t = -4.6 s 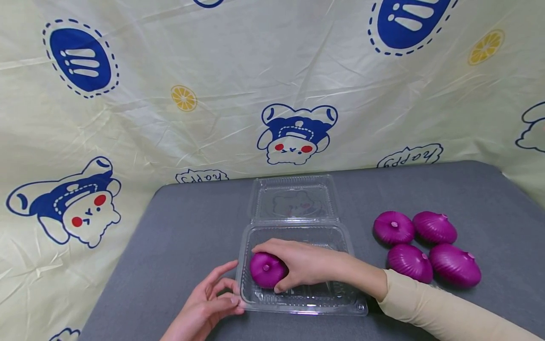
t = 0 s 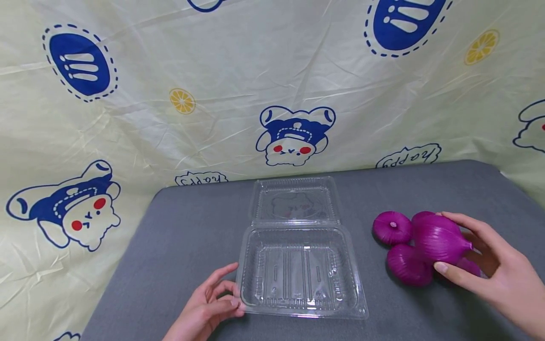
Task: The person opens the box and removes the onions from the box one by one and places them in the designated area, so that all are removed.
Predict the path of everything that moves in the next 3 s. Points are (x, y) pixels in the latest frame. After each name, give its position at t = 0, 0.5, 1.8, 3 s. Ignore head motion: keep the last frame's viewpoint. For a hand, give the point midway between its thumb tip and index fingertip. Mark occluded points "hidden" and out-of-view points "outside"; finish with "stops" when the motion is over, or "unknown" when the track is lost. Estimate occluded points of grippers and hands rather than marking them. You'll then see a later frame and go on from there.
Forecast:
purple onion: (440, 241) (470, 233) (491, 237) hidden
right hand: (442, 235) (477, 227) (491, 226) unknown

